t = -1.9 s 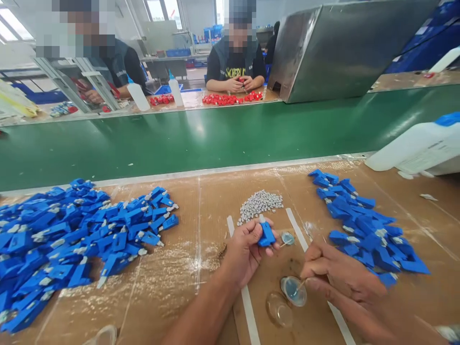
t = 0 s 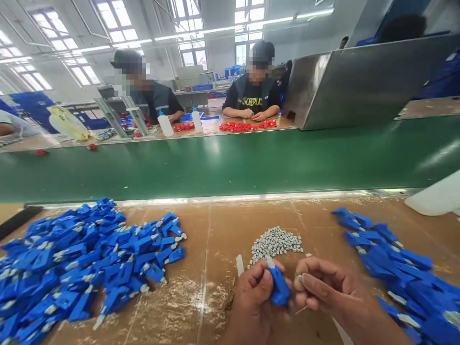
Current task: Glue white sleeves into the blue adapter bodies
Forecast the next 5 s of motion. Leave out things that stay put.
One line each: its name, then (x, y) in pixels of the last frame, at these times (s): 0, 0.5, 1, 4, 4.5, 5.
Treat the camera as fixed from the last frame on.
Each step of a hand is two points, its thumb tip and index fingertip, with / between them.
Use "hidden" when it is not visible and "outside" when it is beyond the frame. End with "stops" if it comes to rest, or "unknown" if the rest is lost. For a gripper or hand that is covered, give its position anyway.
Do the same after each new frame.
blue adapter body with white tip: (278, 285) (285, 292) (281, 292) hidden hidden hidden
small white sleeve: (300, 279) (291, 282) hidden hidden hidden hidden
left hand: (269, 265)/(282, 268) (278, 282)/(294, 285) (281, 283)/(290, 286) (177, 229)/(173, 215) unknown
right hand: (302, 270)/(300, 287) (290, 278)/(290, 294) (284, 281)/(288, 297) unknown

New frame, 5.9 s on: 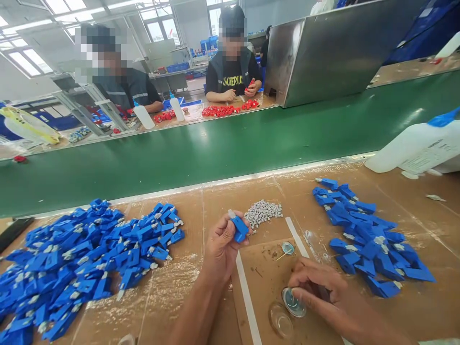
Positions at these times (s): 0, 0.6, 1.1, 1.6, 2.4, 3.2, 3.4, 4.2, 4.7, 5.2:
blue adapter body with white tip: (239, 227) (249, 236) (247, 236) (254, 240) (264, 246) (264, 248) (264, 247) (257, 242) stops
wooden glue toothpick: (293, 297) hidden hidden (299, 301) (273, 237) (284, 243) (307, 294) (294, 298) stops
small white sleeve: hidden hidden hidden hidden hidden hidden hidden hidden (274, 235) (265, 237)
left hand: (234, 220)/(241, 217) (246, 227)/(254, 226) (246, 227)/(254, 226) (252, 231)/(261, 231) (262, 234)/(274, 245) (262, 237)/(273, 243) (262, 238)/(272, 241) (255, 233)/(264, 237) (255, 236)/(266, 239) (252, 235)/(266, 237)
right hand: (289, 285)/(295, 300) (296, 294)/(293, 300) (286, 295)/(286, 304) (300, 294)/(302, 308) (276, 230)/(271, 235) (289, 239)/(286, 244) (305, 279)/(304, 291) (280, 213)/(279, 220) (273, 230)/(274, 237) (263, 233)/(267, 244)

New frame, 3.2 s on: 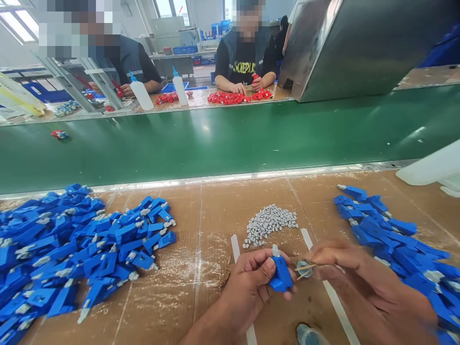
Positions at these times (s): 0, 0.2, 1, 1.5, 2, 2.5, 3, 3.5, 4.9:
blue adapter body with white tip: (280, 273) (281, 272) (271, 264) (274, 271) (274, 267) (275, 270) (270, 269) (278, 283) hidden
blue adapter body with white tip: (354, 193) (354, 193) (354, 193) (354, 193) (354, 193) (354, 193) (354, 193) (354, 193) (313, 229)
wooden glue toothpick: (305, 267) (336, 342) (314, 342) stops
small white sleeve: hidden hidden hidden (297, 257) (286, 261) (280, 260) hidden hidden hidden
left hand: (280, 259)/(292, 266) (281, 261)/(290, 263) (271, 252)/(280, 255) (272, 257)/(283, 259) (268, 256)/(283, 257) (274, 260)/(287, 262) (272, 259)/(283, 276) (280, 272)/(300, 293) (362, 274)/(332, 230)
right hand: (322, 268)/(317, 275) (342, 329)/outside (294, 223)/(292, 231) (298, 252)/(295, 258) (286, 257)/(285, 269) (278, 259)/(280, 271) (276, 265)/(281, 280) (288, 276)/(269, 258) unknown

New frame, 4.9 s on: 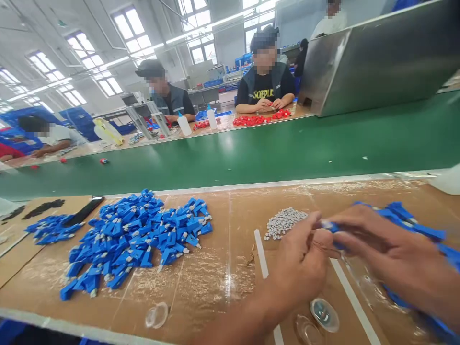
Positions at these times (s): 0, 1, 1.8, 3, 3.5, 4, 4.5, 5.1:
blue adapter body with white tip: (331, 231) (285, 241) (302, 259) (305, 264) (252, 220) (251, 218) (258, 223) (287, 248)
wooden glue toothpick: (325, 312) (323, 312) (316, 246) (312, 248) (324, 311) stops
left hand: (333, 232)/(328, 217) (286, 230)/(290, 236) (294, 239)/(306, 251) (295, 241)/(307, 254) (251, 214)/(252, 212) (243, 211)/(246, 210) (250, 213)/(256, 216) (273, 228)/(289, 242)

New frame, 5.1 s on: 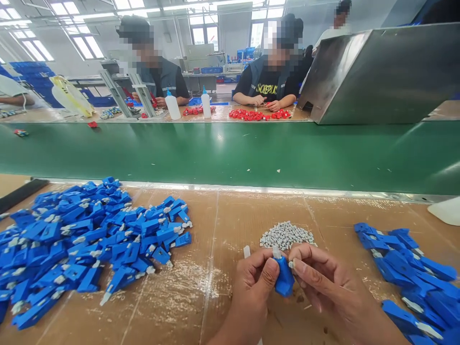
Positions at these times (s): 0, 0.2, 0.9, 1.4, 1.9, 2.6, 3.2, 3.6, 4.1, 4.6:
blue adapter body with white tip: (283, 274) (284, 275) (281, 275) (283, 285) (186, 226) hidden hidden hidden hidden hidden
blue adapter body with white tip: (364, 229) (364, 229) (364, 229) (364, 229) (364, 229) (349, 239) (287, 254) (282, 255) (300, 272) (308, 283)
wooden glue toothpick: outside outside outside outside outside outside outside outside outside (325, 266)
left hand: (277, 258)/(293, 275) (278, 259)/(294, 274) (279, 260)/(291, 278) (283, 274)/(278, 237) (190, 224)/(187, 214) (336, 290)/(324, 253) (299, 254)/(294, 256) (292, 252)/(284, 252) (305, 264)/(306, 263) (309, 268)/(314, 278)
right hand: (293, 256)/(292, 275) (292, 258)/(290, 277) (284, 262)/(286, 272) (293, 275)/(277, 278) (361, 224)/(357, 220) (363, 222)/(351, 231) outside outside (358, 332)/outside (342, 262)/(333, 268)

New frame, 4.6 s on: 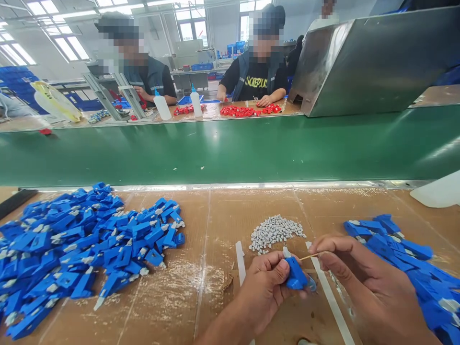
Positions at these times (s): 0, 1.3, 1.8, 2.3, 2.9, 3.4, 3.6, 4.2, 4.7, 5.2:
blue adapter body with white tip: (295, 273) (296, 277) (252, 235) (221, 217) (223, 220) (256, 240) (270, 252) (277, 260) (280, 263) (285, 266)
wooden glue toothpick: (310, 256) (305, 265) outside outside outside hidden hidden hidden hidden hidden
small white sleeve: hidden hidden hidden hidden hidden (290, 261) (293, 258) (300, 251) (297, 256) (292, 261)
left hand: (293, 259)/(300, 268) (297, 262)/(304, 274) (252, 230)/(255, 225) (217, 213)/(218, 209) (222, 214)/(224, 212) (252, 232)/(260, 232) (265, 240)/(276, 245) (272, 247)/(285, 255) (274, 249)/(289, 257) (283, 255)/(298, 265)
right hand: (322, 251)/(317, 257) (314, 265)/(305, 271) outside (263, 250)/(262, 262) (245, 255)/(249, 266) (287, 260)/(285, 265) (292, 254)/(293, 263) (298, 245)/(295, 263) (294, 249)/(296, 261) (288, 258)/(293, 270)

